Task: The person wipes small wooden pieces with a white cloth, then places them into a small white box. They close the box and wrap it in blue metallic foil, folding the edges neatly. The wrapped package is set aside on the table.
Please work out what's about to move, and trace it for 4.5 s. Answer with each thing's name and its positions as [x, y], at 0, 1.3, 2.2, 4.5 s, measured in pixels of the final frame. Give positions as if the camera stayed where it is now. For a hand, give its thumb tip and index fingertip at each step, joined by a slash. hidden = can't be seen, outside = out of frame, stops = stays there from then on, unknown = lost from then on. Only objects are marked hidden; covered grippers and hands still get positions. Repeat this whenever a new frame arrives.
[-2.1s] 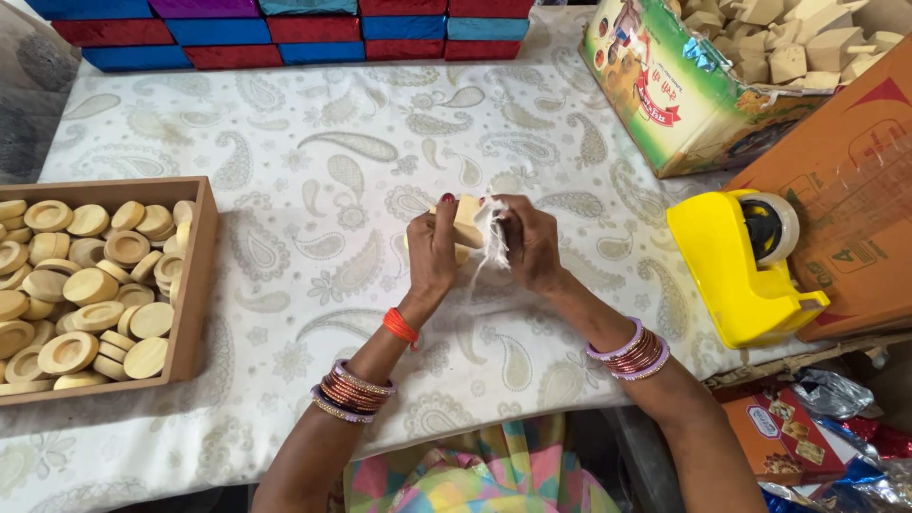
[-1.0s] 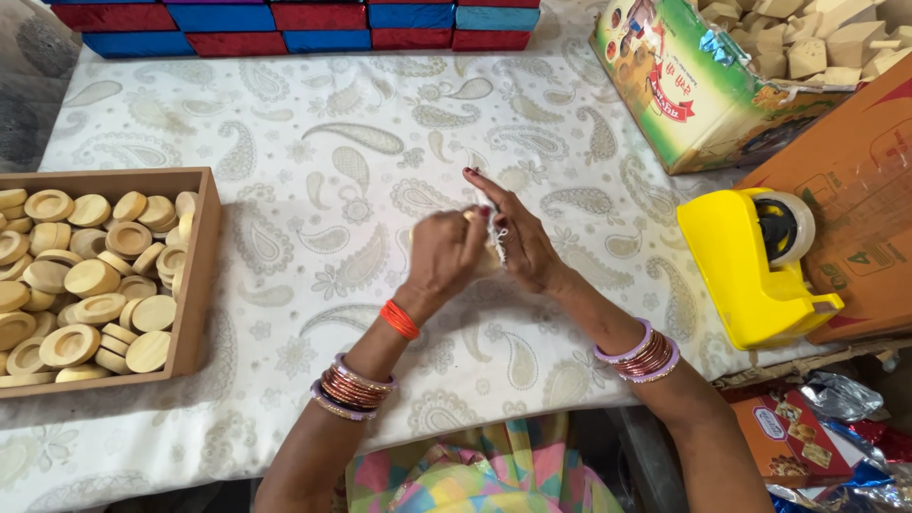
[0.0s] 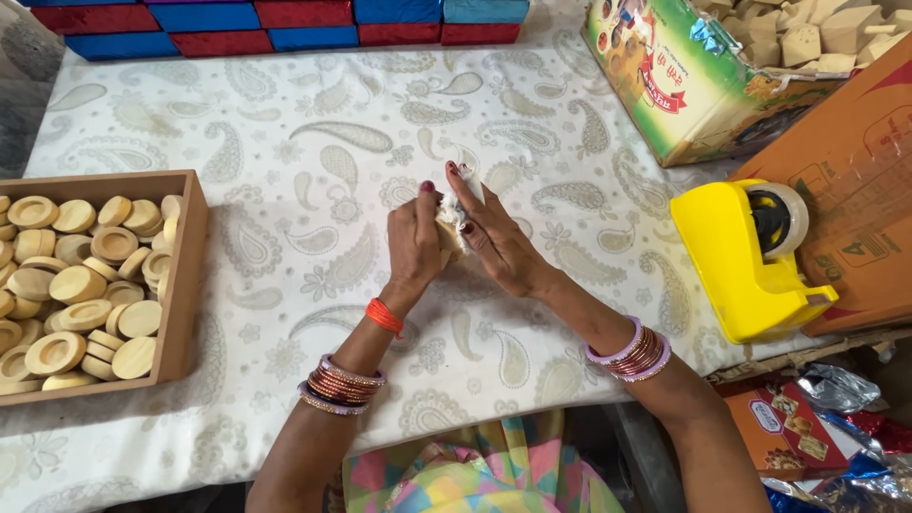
white cloth: [456, 207] [464, 203] hidden [628, 221]
wooden spinning top: [449, 237] [444, 186] [513, 270] [534, 303]
left hand: [424, 185]/[444, 207] [424, 186]/[456, 179] [503, 279]/[474, 264] [460, 319]/[482, 294]
right hand: [464, 226]/[453, 172] [453, 255]/[445, 187] [523, 156]/[544, 120] outside

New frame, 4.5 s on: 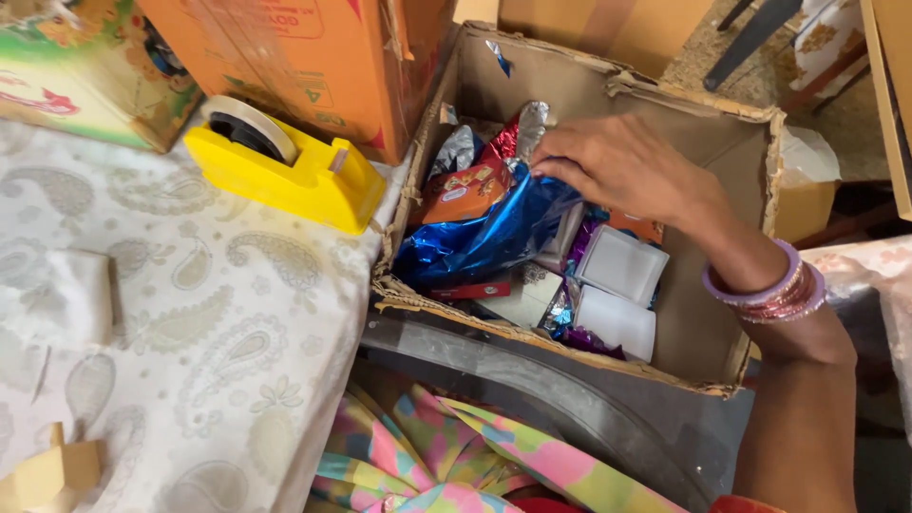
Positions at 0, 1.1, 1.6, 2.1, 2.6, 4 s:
blue and silver foil sheet: [477, 239] [387, 216] [389, 254] [427, 295] [353, 261] [153, 247]
blue and silver foil sheet: hidden hidden [491, 172] [513, 182] [515, 194] [513, 266]
left hand: [115, 503]/[105, 463] [344, 226]/[356, 218] [350, 280]/[353, 255] [366, 330]/[374, 251] [269, 252]/[273, 213] outside
right hand: [543, 173]/[544, 162] [510, 195]/[498, 174] [488, 221]/[468, 198] [505, 278]/[455, 219] [506, 261]/[469, 233] [470, 268]/[451, 246]

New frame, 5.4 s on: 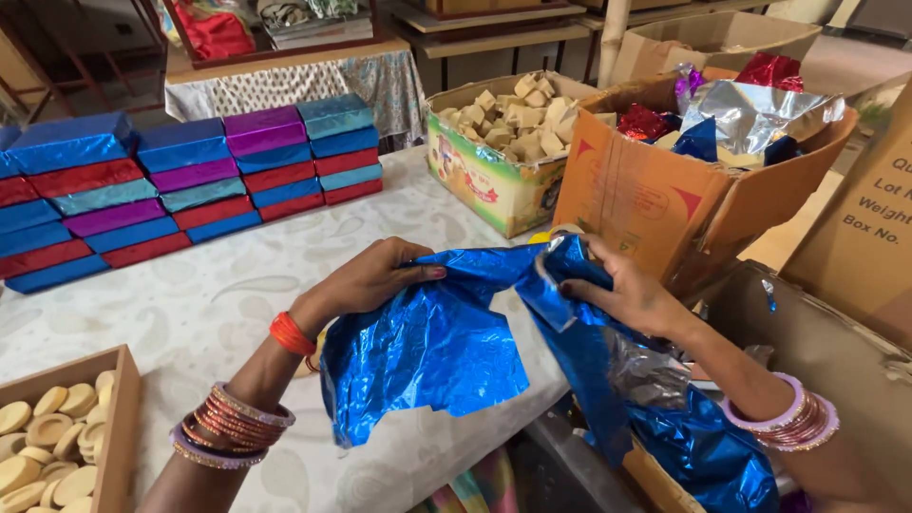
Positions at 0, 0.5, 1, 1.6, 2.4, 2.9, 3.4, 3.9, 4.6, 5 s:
white cloth: [425, 280] [425, 280] [425, 280] [425, 280] [425, 280] [425, 280] [425, 280] [498, 222] [510, 240] [510, 240]
wooden spinning top: [367, 350] [367, 350] [367, 350] [367, 350] [367, 350] [384, 336] [400, 323] [529, 264] [534, 281] [534, 281]
blue and silver foil sheet: [435, 342] [310, 255] [226, 352] [282, 372] [284, 373] [217, 370] [204, 364] [235, 374] [340, 344] [352, 371]
blue and silver foil sheet: [698, 449] [647, 377] [584, 403] [611, 409] [636, 415] [659, 384] stops
left hand: [438, 270]/[434, 275] [268, 244]/[319, 240] [244, 309]/[292, 291] [264, 346]/[300, 332] [232, 353]/[283, 339] [167, 373]/[203, 341] [148, 381]/[176, 348] [202, 357]/[240, 337] [242, 307]/[297, 296] [254, 289]/[269, 289]
right hand: [569, 289]/[562, 244] [690, 312]/[669, 270] unknown

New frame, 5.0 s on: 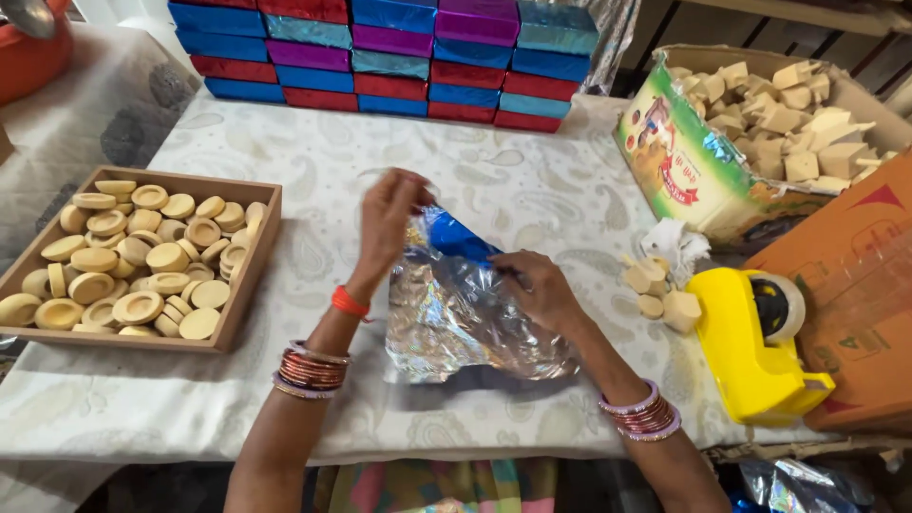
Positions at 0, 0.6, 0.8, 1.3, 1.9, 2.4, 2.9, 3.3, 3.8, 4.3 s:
blue and silver foil sheet: [463, 306] [503, 303] [503, 312] [492, 310] [481, 290] [485, 283] [479, 290] [478, 289] [471, 286] [480, 279]
left hand: [412, 181]/[423, 187] [494, 307]/[490, 271] [493, 288]/[482, 270] [558, 235]/[525, 213] [517, 193]/[508, 192] [499, 188]/[519, 166] [527, 235]/[524, 228] [521, 233]/[524, 226] [525, 230]/[525, 225] [514, 208]/[520, 191]
right hand: [506, 277]/[498, 264] [577, 239]/[595, 218] [575, 229]/[586, 205] [466, 323]/[451, 286] [488, 314]/[474, 293] [535, 278]/[544, 274] [536, 271]/[550, 272] [536, 271]/[553, 275] [530, 274]/[546, 278] [537, 272]/[556, 261]

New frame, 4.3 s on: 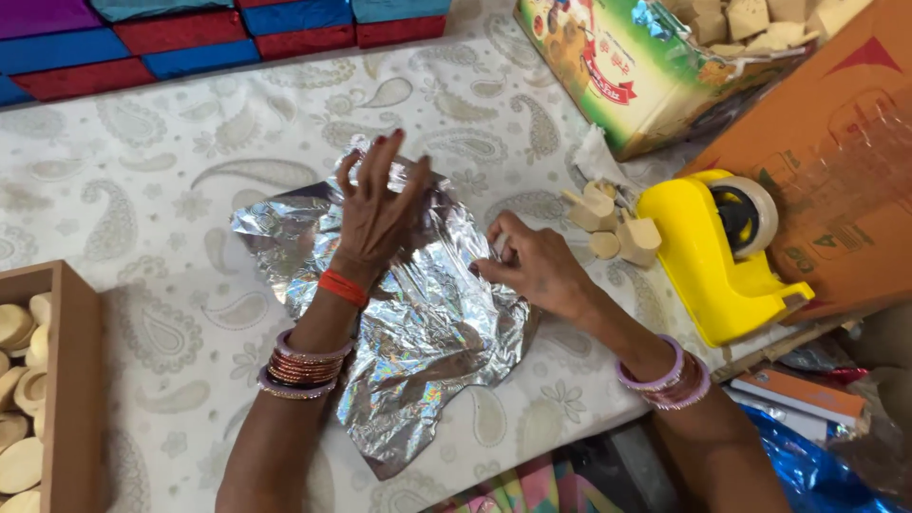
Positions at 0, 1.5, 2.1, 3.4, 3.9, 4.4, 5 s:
blue and silver foil sheet: [406, 299] [435, 306] [404, 307] hidden hidden [404, 266] [423, 268]
orange printed box lid: [805, 390] [805, 390] [805, 390] [805, 390] [805, 390] [768, 358] [833, 350]
small white box base: [784, 415] [784, 415] [784, 415] [784, 415] [784, 415] [762, 376] [823, 368]
left hand: [420, 191]/[420, 168] [467, 221]/[471, 177] [420, 206]/[409, 147] unknown
right hand: [473, 268]/[491, 245] [418, 381]/[400, 314] [528, 378]/[505, 309] outside [889, 407]/[886, 374] [800, 373]/[784, 335] [872, 387]/[873, 346]

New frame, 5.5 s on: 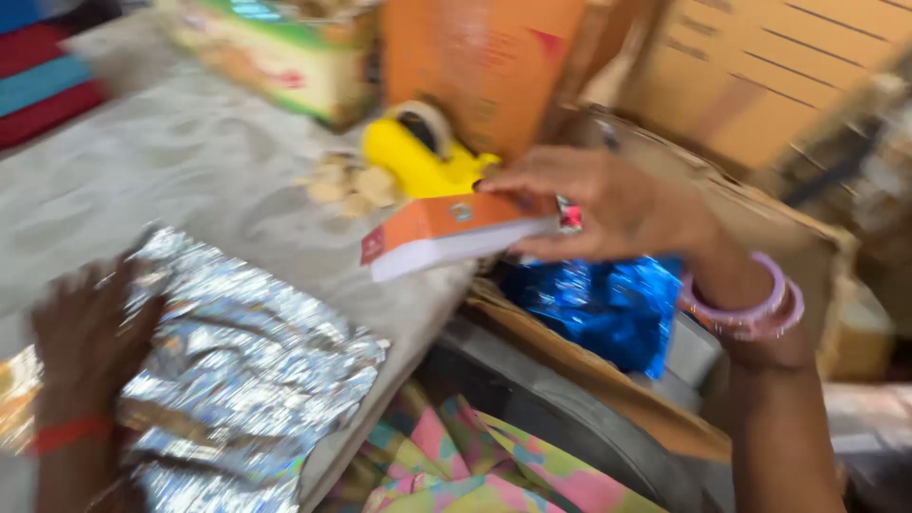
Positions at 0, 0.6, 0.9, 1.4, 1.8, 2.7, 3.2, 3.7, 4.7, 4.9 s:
wooden spinning top: [329, 184] [329, 184] [329, 184] [329, 184] [329, 184] [329, 184] [329, 184] [329, 184] [293, 163] [234, 116]
blue and silver foil sheet: [228, 370] [278, 378] [253, 394] [197, 360] [203, 371] [220, 368] [233, 366] [230, 375] [228, 384] [223, 369]
orange printed box lid: [456, 221] [146, 414] [155, 397] [150, 322] [139, 330] [200, 185] stops
small white box base: [459, 252] [178, 464] [175, 417] [170, 359] [168, 367] [168, 328] [166, 331] [155, 347] [142, 355] [142, 355]
left hand: [164, 299]/[129, 256] [144, 292]/[95, 257] [77, 294]/[55, 272] [10, 329]/[23, 306] [15, 332]/[37, 308] [10, 336]/[55, 312] [25, 336]/[66, 312] [51, 334]/[64, 309] [60, 334]/[89, 326] [60, 332]/[98, 328]
right hand: [522, 251]/[490, 188] [158, 367]/[86, 306] [186, 433]/[85, 352] [227, 345]/[87, 361] [200, 354]/[61, 345] [196, 203]/[180, 156] [232, 356]/[131, 310] [195, 326]/[137, 284] [305, 177]/[289, 144] [247, 148]/[226, 95]

